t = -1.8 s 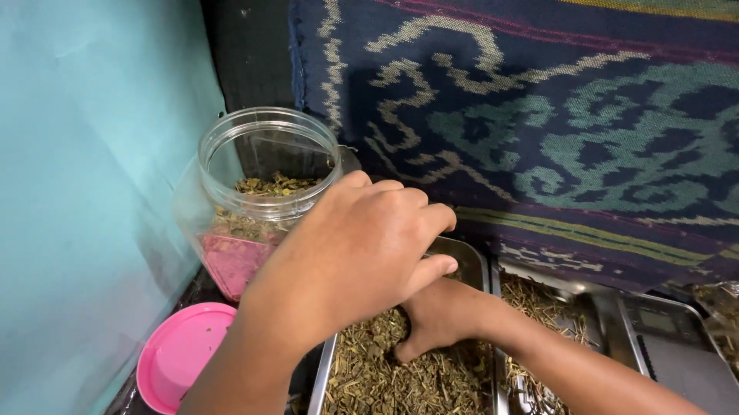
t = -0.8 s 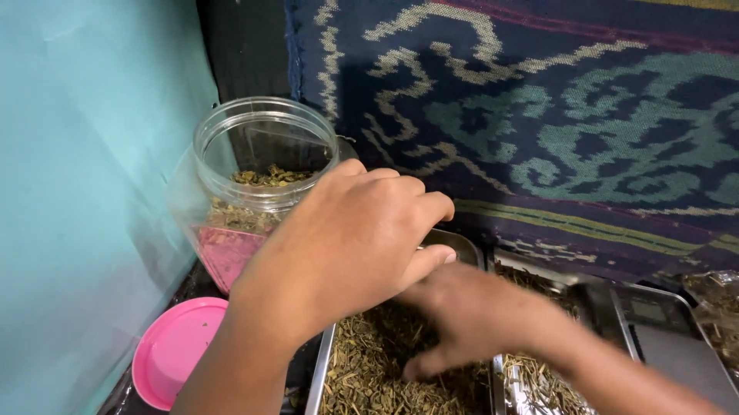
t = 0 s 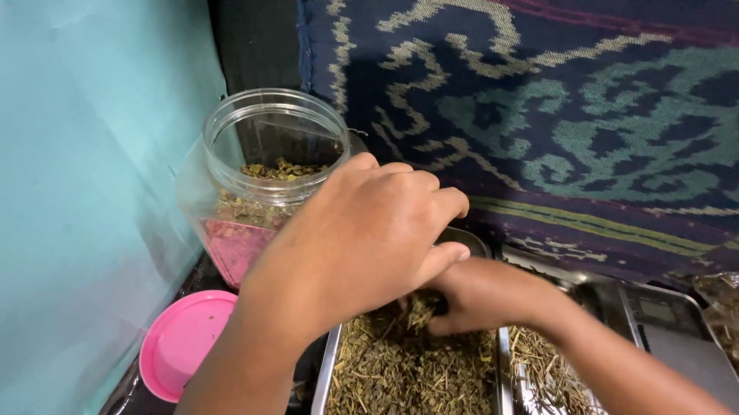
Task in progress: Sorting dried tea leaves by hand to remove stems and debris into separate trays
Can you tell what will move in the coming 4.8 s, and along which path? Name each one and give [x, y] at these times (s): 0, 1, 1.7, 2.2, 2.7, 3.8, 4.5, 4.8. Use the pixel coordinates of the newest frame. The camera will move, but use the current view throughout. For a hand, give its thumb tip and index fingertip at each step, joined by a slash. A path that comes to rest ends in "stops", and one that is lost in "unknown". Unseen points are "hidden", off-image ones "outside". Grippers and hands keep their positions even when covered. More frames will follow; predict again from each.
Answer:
right hand: [434, 332]/[409, 293] [459, 279]/[475, 279] [431, 327]/[430, 317] [539, 341]/[514, 302] [423, 333]/[425, 325] [445, 344]/[410, 299] [432, 331]/[416, 305] [436, 322]/[438, 311]

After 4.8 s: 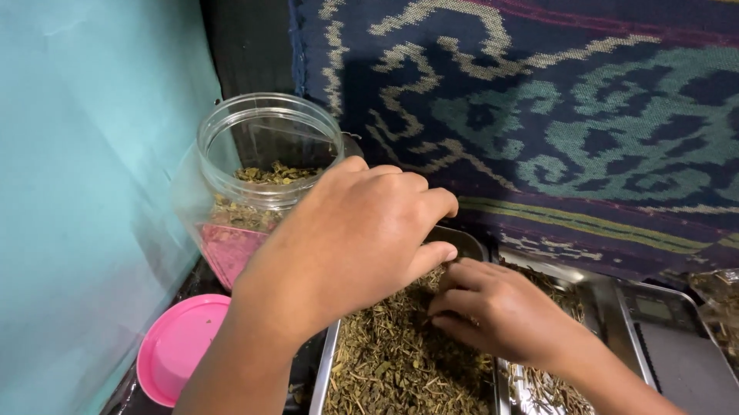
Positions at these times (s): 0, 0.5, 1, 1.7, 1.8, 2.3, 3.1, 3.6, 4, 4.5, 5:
left hand: [448, 245]/[432, 221] [450, 248]/[431, 225] [448, 249]/[421, 232] [448, 249]/[422, 230] [447, 249]/[421, 229] [446, 249]/[423, 228] [448, 250]/[422, 231] [452, 253]/[418, 236] [448, 248]/[419, 232] [451, 249]/[423, 232] [450, 254]/[429, 229]
right hand: [432, 323]/[435, 312] [473, 320]/[471, 323] [542, 323]/[511, 293] [425, 324]/[397, 285] [429, 318]/[405, 287] [450, 310]/[454, 295] [455, 340]/[455, 335] [558, 341]/[551, 333] [451, 358]/[424, 297] [451, 373]/[419, 277] [436, 342]/[408, 282]

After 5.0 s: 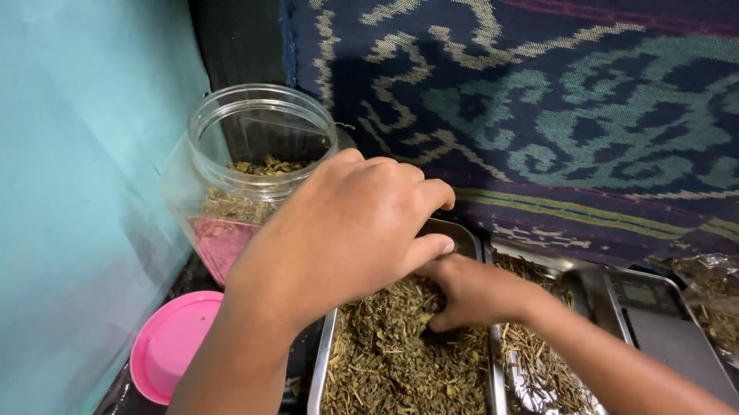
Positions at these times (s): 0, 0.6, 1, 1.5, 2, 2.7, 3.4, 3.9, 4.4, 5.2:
left hand: [445, 241]/[423, 217] [445, 243]/[423, 218] [446, 240]/[424, 221] [448, 240]/[425, 224] [450, 247]/[434, 222] [451, 254]/[428, 227] [443, 253]/[419, 231] [443, 252]/[423, 225] [445, 250]/[421, 225] [448, 257]/[426, 241]
right hand: [431, 332]/[402, 273] [450, 286]/[427, 266] [470, 303]/[441, 258] [431, 335]/[426, 317] [483, 317]/[476, 315] [423, 299]/[420, 291] [463, 295]/[453, 274] [411, 254]/[405, 261] [427, 284]/[427, 291] [451, 305]/[439, 303]

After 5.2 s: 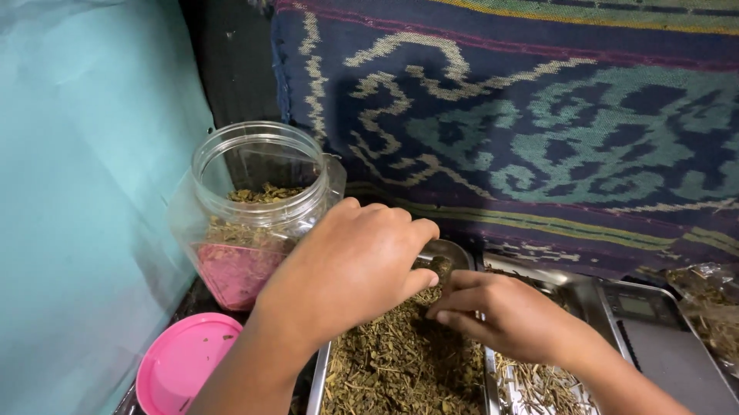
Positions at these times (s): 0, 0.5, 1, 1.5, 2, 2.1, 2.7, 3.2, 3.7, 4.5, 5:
dried tea leaf sprig: hidden hidden hidden hidden hidden hidden [433, 291] [446, 273] [446, 269] [462, 235] [338, 136]
left hand: [430, 274]/[410, 259] [428, 274]/[406, 259] [425, 273]/[403, 260] [433, 277]/[412, 265] [416, 266]/[406, 268] [413, 264]/[404, 262] [415, 294]/[401, 286] [438, 269]/[407, 285] [448, 269]/[414, 284] [452, 233]/[446, 239] [341, 136]/[338, 134]
right hand: [440, 320]/[429, 319] [437, 337]/[433, 320] [413, 331]/[422, 333] [489, 320]/[480, 308] [420, 283]/[418, 283] [415, 292]/[417, 292] [443, 311]/[432, 297] [452, 294]/[441, 287] [446, 282]/[437, 276] [465, 239]/[445, 237] [434, 300]/[426, 286]

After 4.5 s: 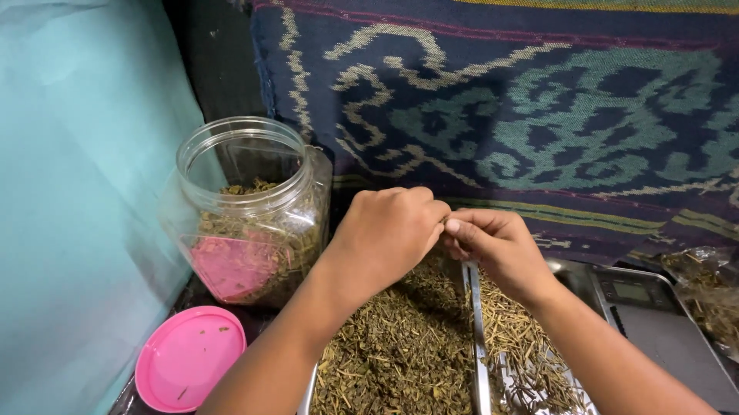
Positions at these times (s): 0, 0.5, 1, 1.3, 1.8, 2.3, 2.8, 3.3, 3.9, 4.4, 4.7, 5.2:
dried tea leaf sprig: [445, 221] [311, 125] hidden hidden hidden hidden hidden hidden hidden hidden hidden hidden
thin tea stem: hidden hidden hidden hidden hidden hidden hidden hidden [411, 266] [446, 263] [502, 297] hidden
left hand: [434, 219]/[428, 225] [314, 124]/[311, 123] [405, 177]/[408, 158] [416, 272]/[408, 263] [409, 267]/[397, 268] [388, 249]/[379, 258] [369, 238]/[373, 253] [374, 243]/[375, 258] [395, 240]/[388, 264] [406, 258]/[392, 277] [408, 281]/[394, 274] [405, 274]/[395, 265]
right hand: [449, 225]/[430, 224] [422, 287]/[415, 275] [392, 310]/[380, 290] [401, 300]/[411, 291] [407, 321]/[409, 318] [438, 271]/[429, 258] [393, 263]/[387, 254] [386, 273]/[399, 267] [423, 275]/[420, 270] [455, 271]/[454, 273] [507, 299]/[508, 309] [441, 297]/[435, 273]

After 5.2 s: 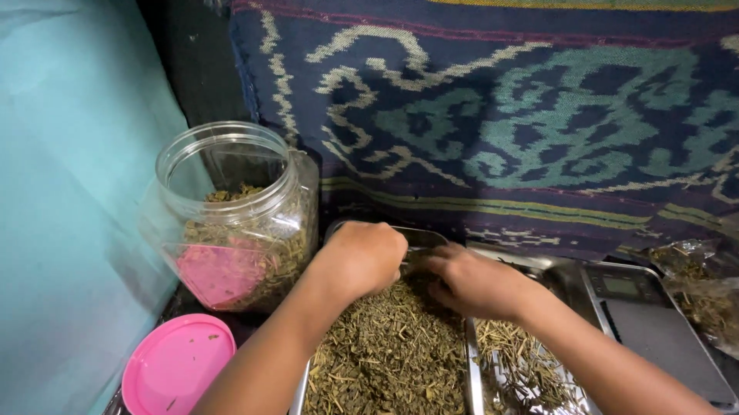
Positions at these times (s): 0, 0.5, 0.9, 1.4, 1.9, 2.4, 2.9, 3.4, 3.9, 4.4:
dried tea leaf sprig: hidden hidden hidden hidden hidden [402, 258] [410, 251] [418, 248] [415, 243] [417, 236]
left hand: [395, 275]/[384, 265] [385, 250]/[378, 271] [381, 238]/[378, 258] [407, 199]/[408, 169] [392, 271]/[386, 260] [394, 268]/[387, 265] [407, 257]/[389, 260] [410, 255]/[391, 258] [407, 247]/[394, 248] [407, 231]/[393, 234]
right hand: [431, 296]/[425, 272] [381, 303]/[402, 293] [386, 316]/[384, 295] [406, 271]/[398, 269] [417, 292]/[408, 279] [401, 260]/[396, 264] [405, 253]/[397, 268] [419, 250]/[415, 259] [414, 243]/[413, 256] [423, 231]/[413, 245]

